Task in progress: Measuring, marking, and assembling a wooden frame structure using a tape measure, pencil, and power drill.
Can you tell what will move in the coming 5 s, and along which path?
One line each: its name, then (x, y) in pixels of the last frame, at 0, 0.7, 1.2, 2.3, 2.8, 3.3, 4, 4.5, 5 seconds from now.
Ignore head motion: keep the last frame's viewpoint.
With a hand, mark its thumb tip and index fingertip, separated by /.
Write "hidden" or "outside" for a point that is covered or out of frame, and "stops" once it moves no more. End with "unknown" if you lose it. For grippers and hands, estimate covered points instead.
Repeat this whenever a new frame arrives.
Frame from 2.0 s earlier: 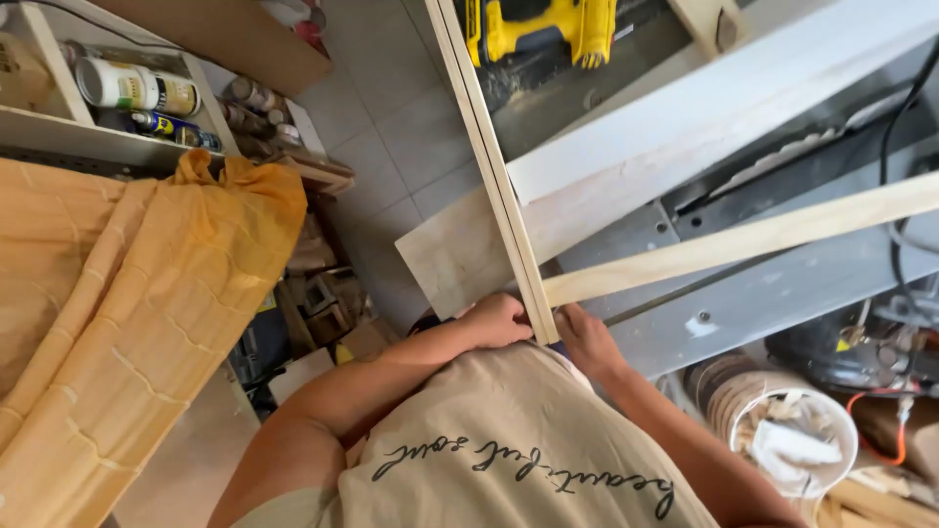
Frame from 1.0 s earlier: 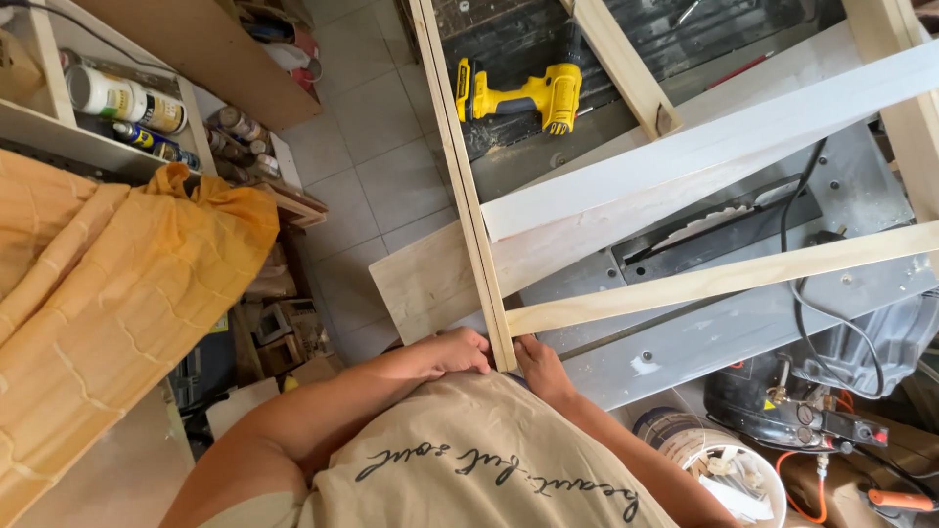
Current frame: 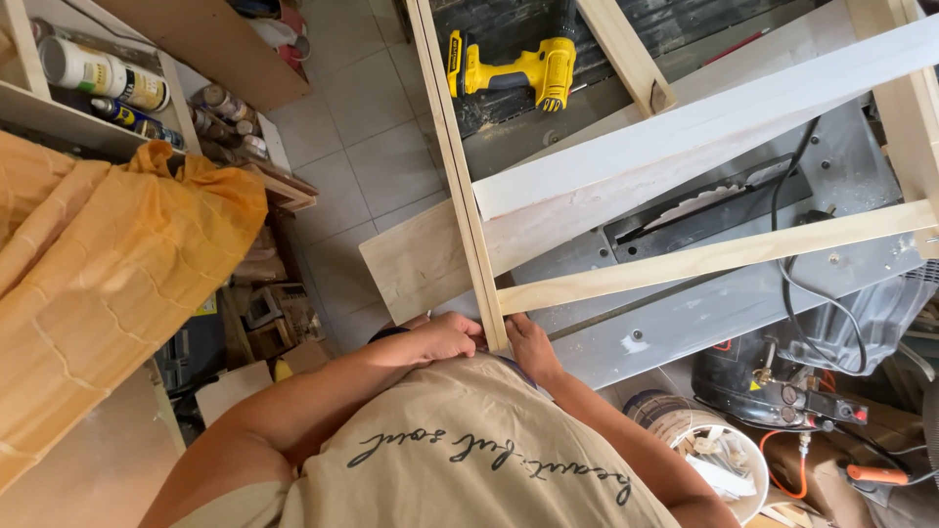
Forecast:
left hand: (482, 356)/(492, 343) (471, 355)/(485, 346) (473, 357)/(482, 352) (492, 367)/(486, 355) (478, 349)/(474, 347) (434, 400)/(435, 410) (202, 357)/(236, 366) (278, 390)/(308, 400) (290, 256)/(283, 247)
right hand: (510, 322)/(503, 316) (506, 319)/(505, 315) (507, 320)/(503, 322) (504, 318)/(499, 317) (518, 328)/(518, 347) (508, 331)/(521, 358) (330, 301)/(334, 313) (411, 313)/(417, 341) (399, 276)/(398, 300)

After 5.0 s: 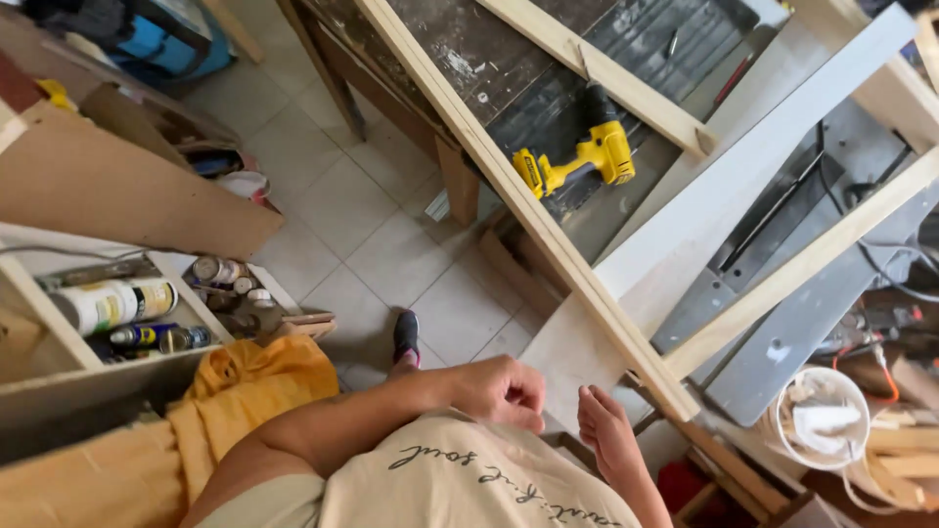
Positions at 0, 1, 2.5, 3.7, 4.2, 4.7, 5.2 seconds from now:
pine slat with a dark knot at its end: (594, 66) (594, 66) (594, 66) (590, 119) (631, 58) outside outside
left hand: (543, 431)/(524, 423) (156, 71)/(140, 55) outside outside outside outside outside
right hand: (580, 387)/(596, 412) (379, 204)/(386, 222) (524, 41)/(538, 43) (599, 112)/(612, 75) unknown

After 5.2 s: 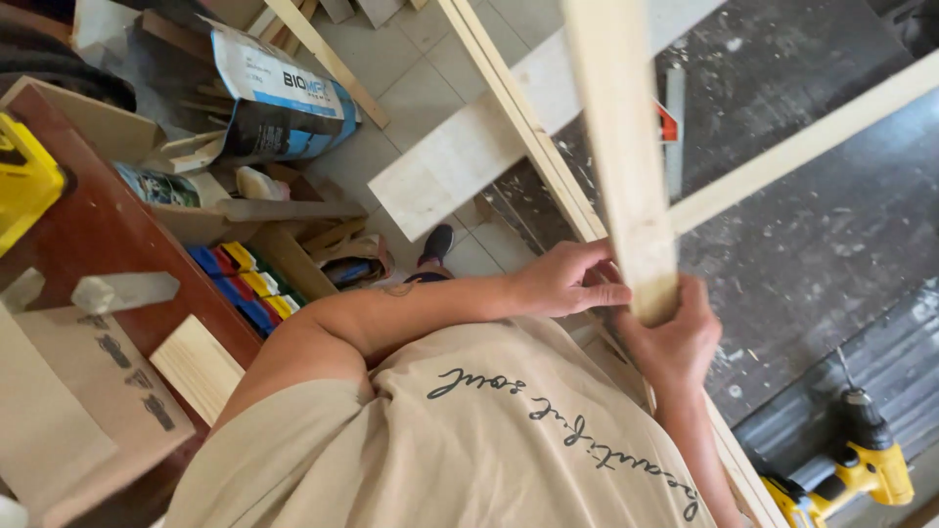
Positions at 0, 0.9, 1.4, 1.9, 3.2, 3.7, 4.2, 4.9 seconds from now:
pine slat with a dark knot at its end: (616, 117) outside outside outside hidden outside outside outside
left hand: (629, 291)/(636, 266) outside outside outside unknown
right hand: (623, 305)/(668, 282) (426, 232)/(457, 227) (432, 216)/(455, 228) (432, 209)/(461, 226) outside outside outside outside

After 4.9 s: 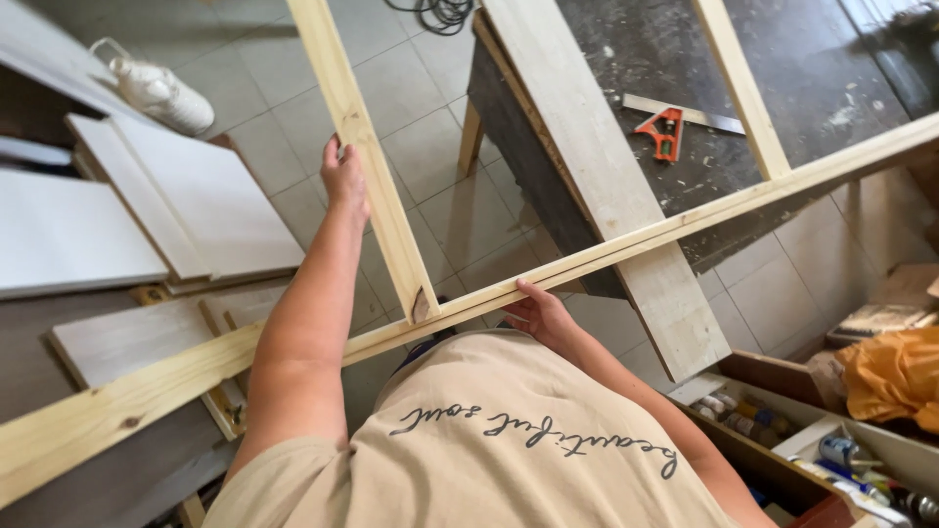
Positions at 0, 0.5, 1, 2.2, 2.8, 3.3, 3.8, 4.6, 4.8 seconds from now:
pine slat with a dark knot at its end: (352, 125) (388, 116) (567, 106) (821, 74) (830, 61) hidden hidden hidden hidden
left hand: (347, 142)/(336, 130) (376, 125)/(369, 110) (476, 187)/(472, 162) (485, 348)/(484, 343) (491, 357)/(488, 355) (474, 370)/(466, 365) (389, 412)/(385, 412) (346, 416)/(347, 416) (327, 396)/(329, 396)
right hand: (517, 280)/(505, 291) (501, 281)/(524, 252) (571, 270)/(604, 256) (786, 102)/(826, 98) (803, 82)/(862, 78) (698, 214)/(704, 225) (526, 295)/(525, 288) (451, 330)/(441, 301) (451, 327)/(450, 301)

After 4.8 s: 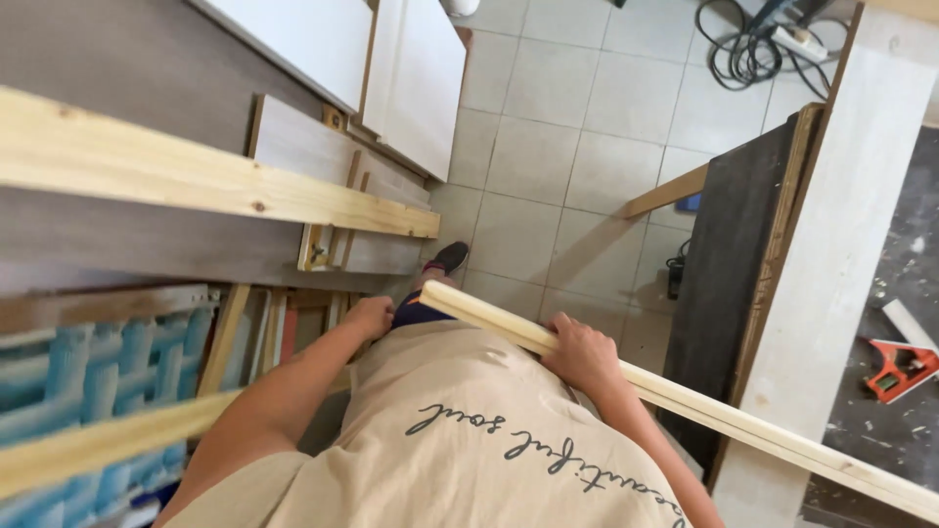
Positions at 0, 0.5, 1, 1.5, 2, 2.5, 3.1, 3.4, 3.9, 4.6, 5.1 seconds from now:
left hand: (393, 317)/(394, 316) (443, 266)/(455, 260) (418, 278)/(428, 293) (389, 249)/(387, 259) (470, 123)/(459, 144) (536, 13)/(528, 48) outside outside outside outside outside
right hand: (538, 361)/(553, 337) (574, 366)/(561, 338) (557, 360)/(558, 334) (544, 356)/(553, 331) (540, 285)/(644, 275) unknown

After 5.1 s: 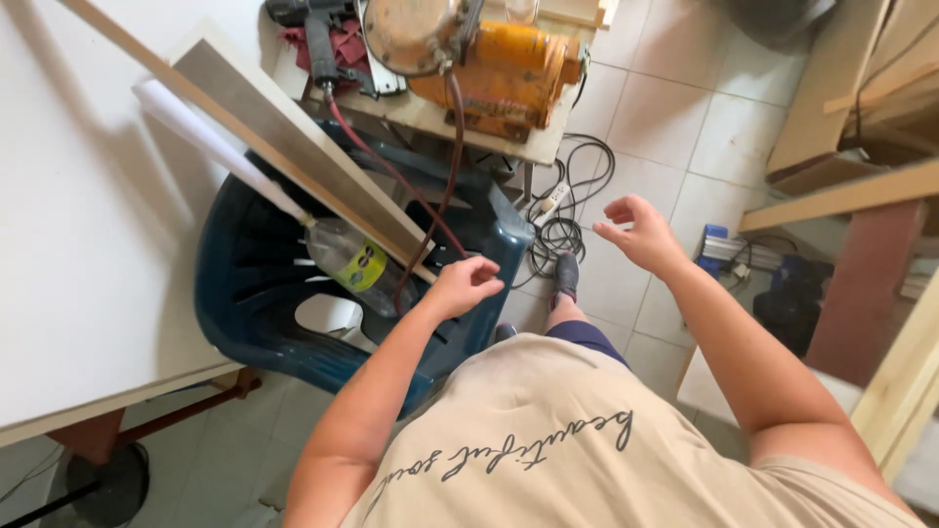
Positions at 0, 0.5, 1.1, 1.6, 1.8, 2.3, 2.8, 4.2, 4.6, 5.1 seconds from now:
left hand: (504, 289)/(500, 273) (640, 123)/(638, 109) (632, 49)/(634, 41) outside (637, 23)/(620, 21) (629, 32)/(586, 31) (605, 49)/(596, 45) (629, 9)/(623, 17) (647, 6)/(639, 19) (655, 34)/(642, 52)
right hand: (598, 228)/(609, 213) (642, 68)/(654, 65) outside outside outside outside outside outside outside outside

